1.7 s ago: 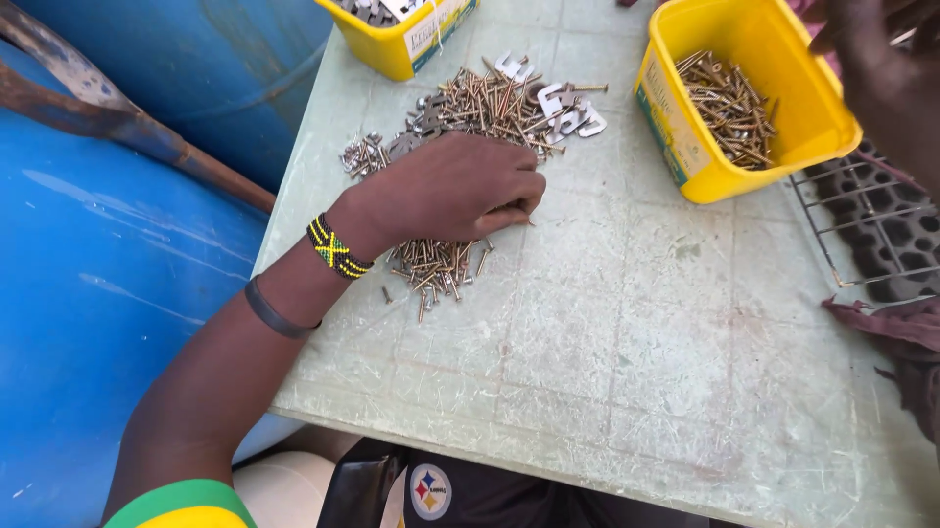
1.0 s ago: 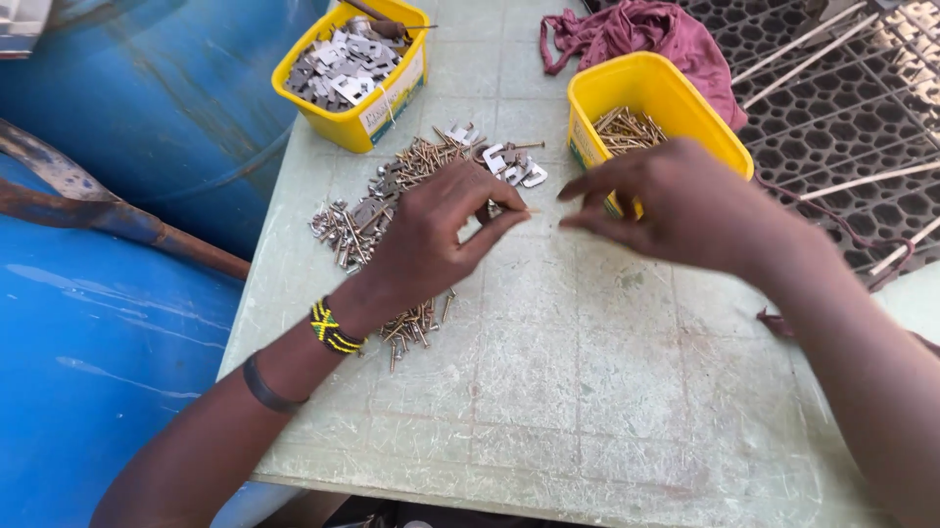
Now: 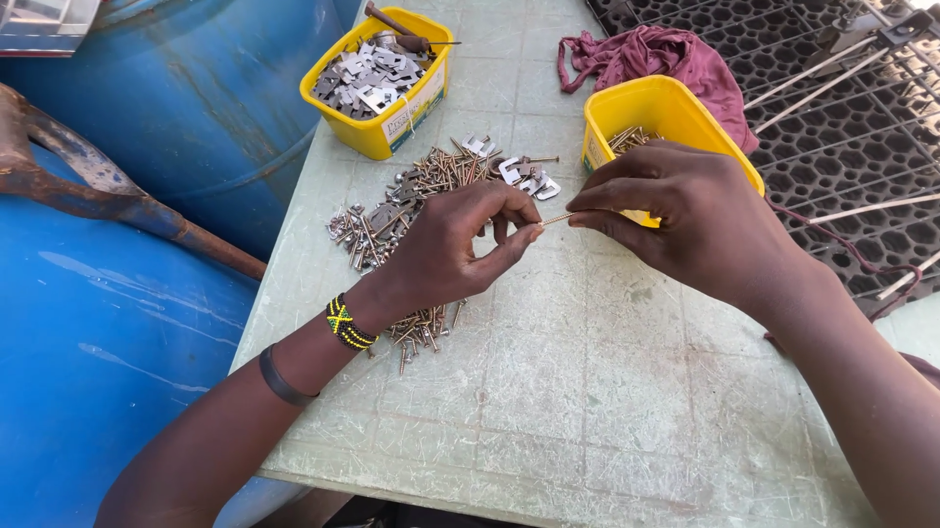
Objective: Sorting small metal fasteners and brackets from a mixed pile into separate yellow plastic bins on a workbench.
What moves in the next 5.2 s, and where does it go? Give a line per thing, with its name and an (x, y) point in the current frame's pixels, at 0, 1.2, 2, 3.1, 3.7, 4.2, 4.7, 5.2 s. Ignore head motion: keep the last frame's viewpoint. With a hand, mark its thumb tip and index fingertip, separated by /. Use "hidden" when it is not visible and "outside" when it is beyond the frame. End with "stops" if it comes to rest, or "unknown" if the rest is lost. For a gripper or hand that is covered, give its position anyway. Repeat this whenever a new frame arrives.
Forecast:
long brass screw: (555, 220) (725, 41) hidden hidden hidden hidden hidden hidden
long brass screw: hidden hidden (531, 232) (585, 182) (683, 86) (712, 82) hidden hidden
left hand: (535, 232)/(530, 224) (476, 278)/(476, 278) (533, 240)/(539, 226) (524, 231)/(531, 227) (511, 234)/(517, 232) (487, 280)/(445, 254) (475, 282)/(454, 270) (497, 223)/(492, 217)
right hand: (576, 227)/(571, 211) (733, 65)/(751, 44) (564, 253)/(557, 228) (610, 176)/(607, 168) (674, 121)/(704, 104) (684, 113)/(715, 113) (644, 169)/(668, 162) (594, 208)/(599, 202)

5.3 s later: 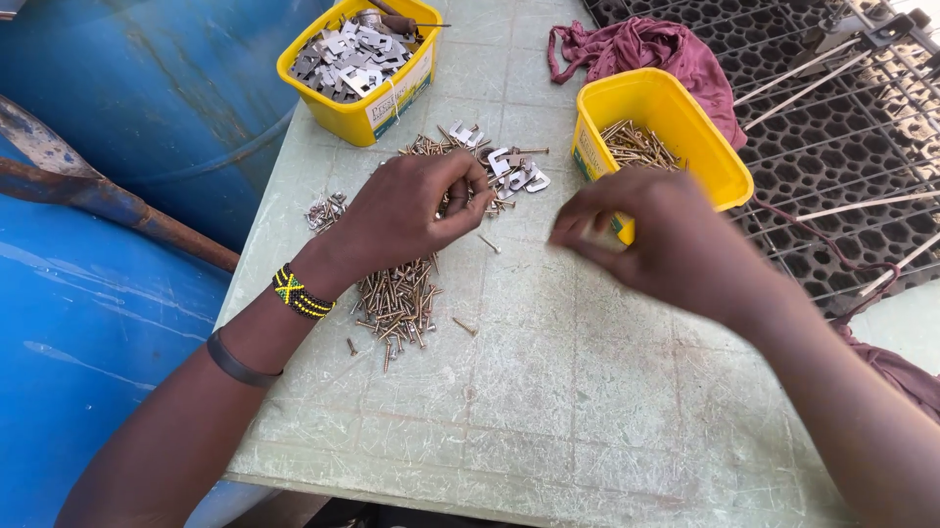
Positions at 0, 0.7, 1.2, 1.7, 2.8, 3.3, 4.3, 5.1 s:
brass screw: (464, 326) hidden hidden (620, 109) hidden hidden hidden hidden
long silver screw: (488, 243) (450, 296) (450, 296) (450, 296) (450, 296) (450, 296) hidden (533, 231)
long silver screw: hidden hidden hidden hidden (533, 206) (642, 92) hidden hidden
left hand: (485, 206)/(478, 200) (486, 212)/(476, 203) (488, 206)/(476, 201) (473, 213)/(475, 197) (526, 215)/(506, 212) (501, 285)/(488, 272) (500, 253)/(498, 251) (524, 234)/(530, 212)
right hand: (556, 259)/(550, 244) (456, 333)/(462, 330) (472, 310)/(462, 307) (633, 125)/(631, 118) (537, 218)/(546, 207) (664, 92)/(672, 93) (617, 162)/(618, 153) (543, 245)/(540, 233)

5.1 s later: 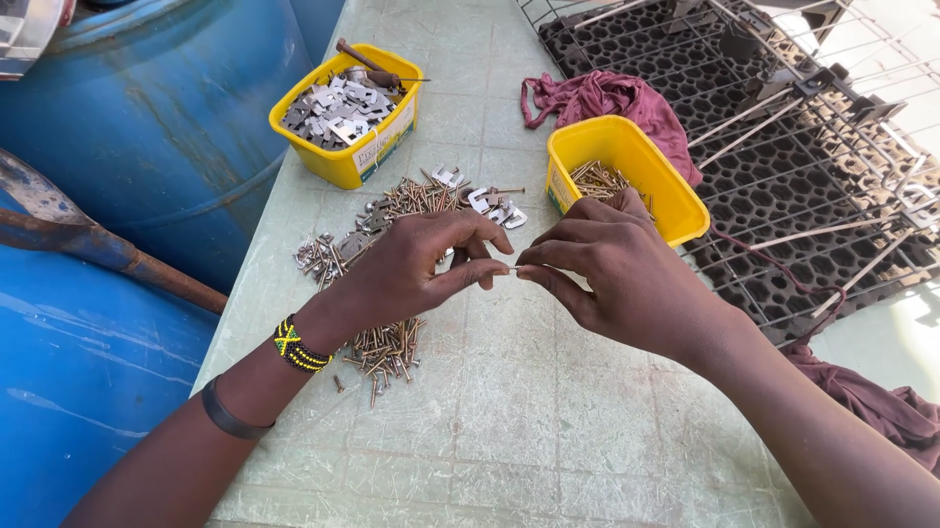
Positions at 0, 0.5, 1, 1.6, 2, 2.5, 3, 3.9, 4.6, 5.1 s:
long silver screw: (511, 268) (561, 211) (608, 156) (615, 153) hidden hidden hidden hidden hidden hidden
brass screw: hidden hidden hidden hidden hidden hidden hidden hidden (500, 278) (574, 223)
left hand: (503, 272)/(507, 251) (487, 271)/(498, 258) (486, 271)/(493, 265) (485, 268)/(498, 262) (479, 266)/(494, 258) (457, 297)/(445, 284) (442, 311)/(436, 294) (456, 278)/(442, 268) (499, 269)/(494, 259) (480, 242)/(495, 214)
right hand: (521, 282)/(518, 270) (575, 233)/(584, 222) (609, 193)/(629, 185) (625, 184)/(623, 167) (599, 206)/(592, 194) (548, 267)/(540, 260) (530, 301)/(522, 294) (529, 306)/(520, 298) (510, 298)/(514, 285) (541, 245)/(537, 239)

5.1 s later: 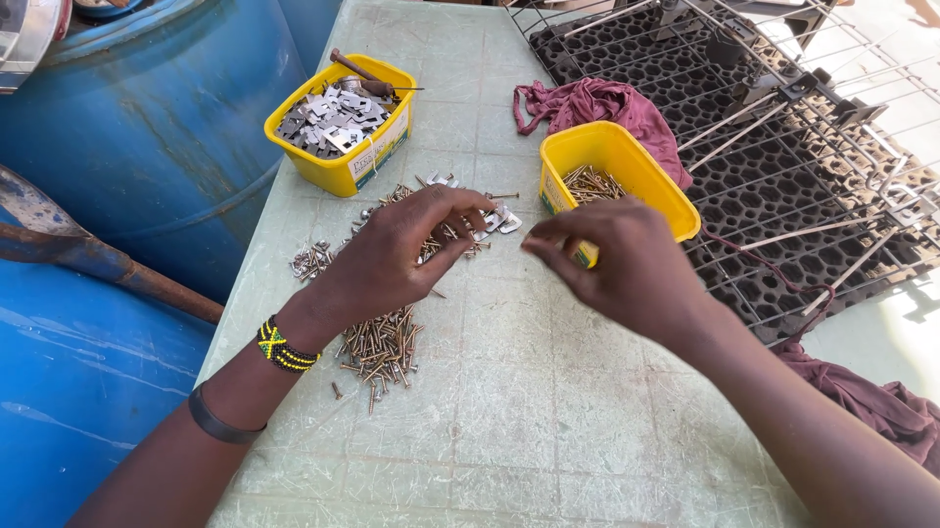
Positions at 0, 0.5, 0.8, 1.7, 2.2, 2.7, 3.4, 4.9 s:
brass screw: (564, 226) (622, 182) hidden hidden hidden hidden hidden hidden
long brass screw: (438, 293) (438, 293) (439, 294) (497, 264) (542, 221) (615, 195) hidden hidden
left hand: (472, 246)/(486, 218) (437, 293)/(439, 284) (437, 296)/(437, 291) (492, 263)/(477, 223) (455, 268)/(455, 241) (426, 301)/(421, 294) (447, 268)/(444, 266) (423, 294)/(414, 289)
right hand: (532, 247)/(528, 242) (621, 190)/(623, 180) (607, 199)/(602, 189) (497, 317)/(479, 232) (542, 256)/(531, 197) (607, 218)/(605, 170) (586, 223)/(575, 209) (619, 205)/(616, 159)

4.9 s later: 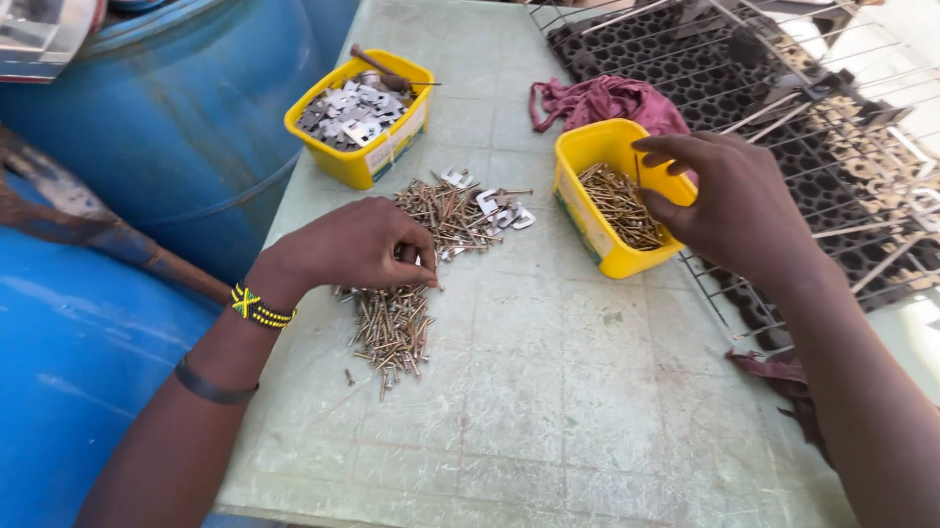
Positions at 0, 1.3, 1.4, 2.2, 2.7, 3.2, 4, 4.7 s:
long metal screw: (438, 286) (510, 226) (512, 231) (563, 213) (643, 156) hidden hidden hidden
left hand: (435, 285)/(427, 279) (503, 238)/(502, 229) (509, 241)/(504, 227) (473, 249)/(453, 242) (445, 241)/(437, 231) (450, 256)/(423, 247) (449, 292)/(443, 250) (489, 266)/(468, 233)
right hand: (633, 200)/(632, 154) (515, 278)/(529, 223) (507, 283)/(526, 238) (551, 237)/(565, 205) (632, 173)/(648, 145) (627, 189)/(634, 175) (617, 208)/(614, 195) (530, 285)/(527, 220)

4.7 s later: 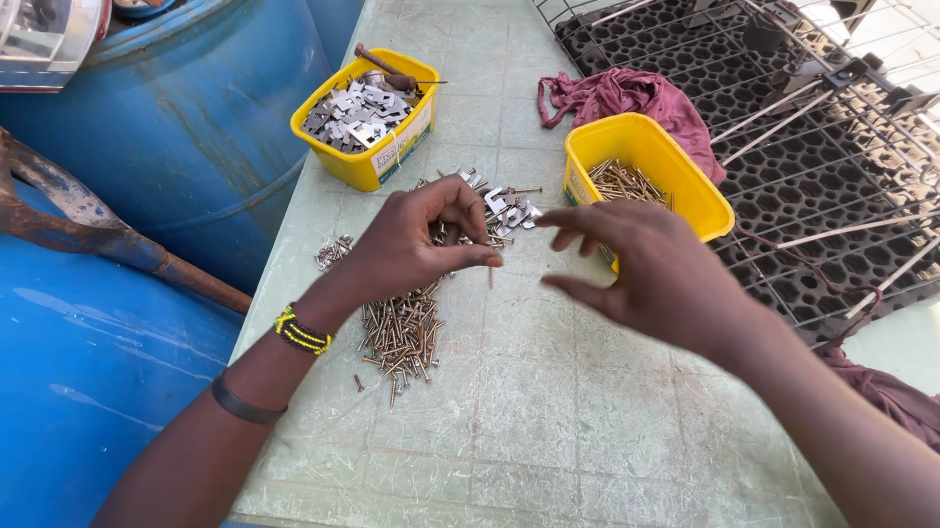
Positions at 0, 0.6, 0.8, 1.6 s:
long brass screw: (491, 273) (557, 220) (612, 173) hidden
left hand: (501, 267)/(478, 234) (489, 245)/(483, 232) (467, 254)/(462, 243) (474, 226)/(468, 220)
right hand: (543, 287)/(539, 220) (549, 266)/(553, 195) (595, 213)/(614, 143) (643, 184)/(665, 113)

